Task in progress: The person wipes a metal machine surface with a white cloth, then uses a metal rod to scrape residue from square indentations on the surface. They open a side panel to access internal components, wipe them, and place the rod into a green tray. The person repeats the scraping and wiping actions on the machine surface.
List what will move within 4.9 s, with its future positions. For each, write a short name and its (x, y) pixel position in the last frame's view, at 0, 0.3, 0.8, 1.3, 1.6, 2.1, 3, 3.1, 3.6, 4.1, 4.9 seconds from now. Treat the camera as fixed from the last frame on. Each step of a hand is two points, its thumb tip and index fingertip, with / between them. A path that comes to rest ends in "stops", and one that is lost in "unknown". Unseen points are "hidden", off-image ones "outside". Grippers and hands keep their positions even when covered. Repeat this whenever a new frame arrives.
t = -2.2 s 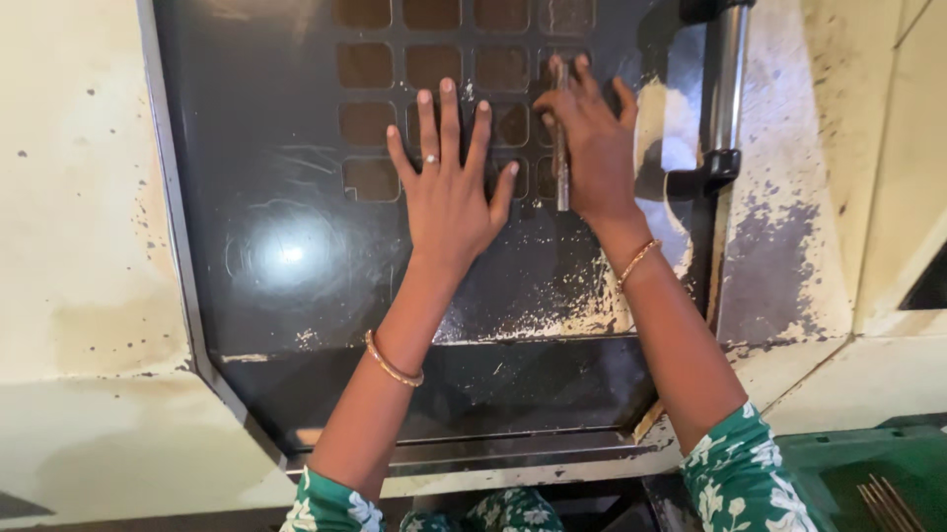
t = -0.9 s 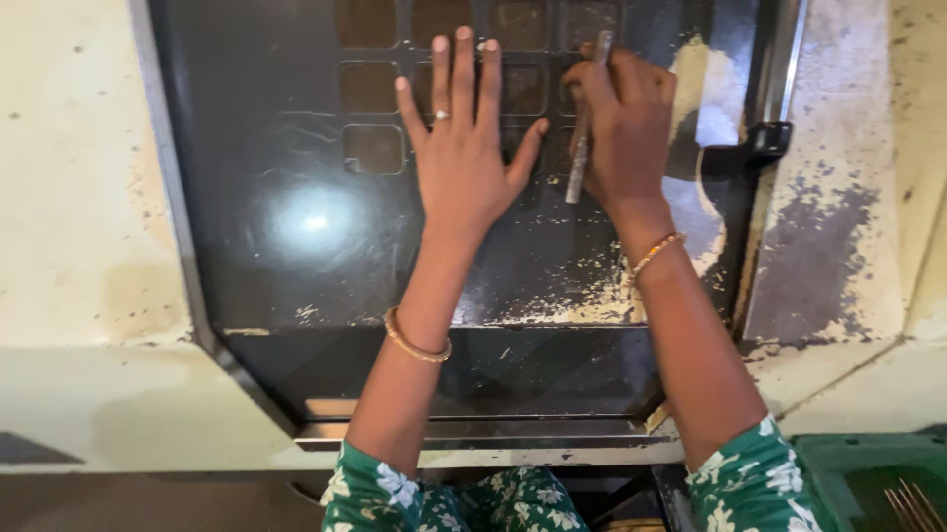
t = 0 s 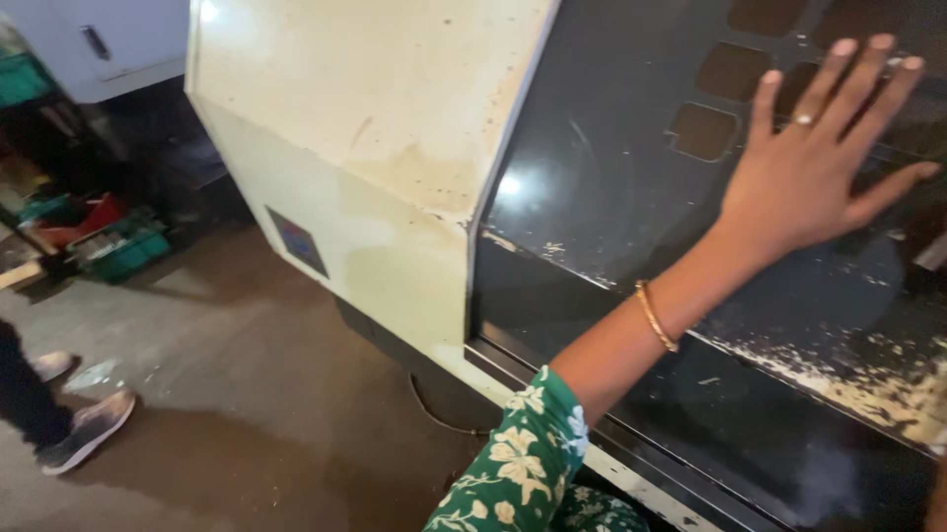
left hand: (913, 174)/(907, 64) (909, 175)/(907, 62) (931, 165)/(915, 50) stops

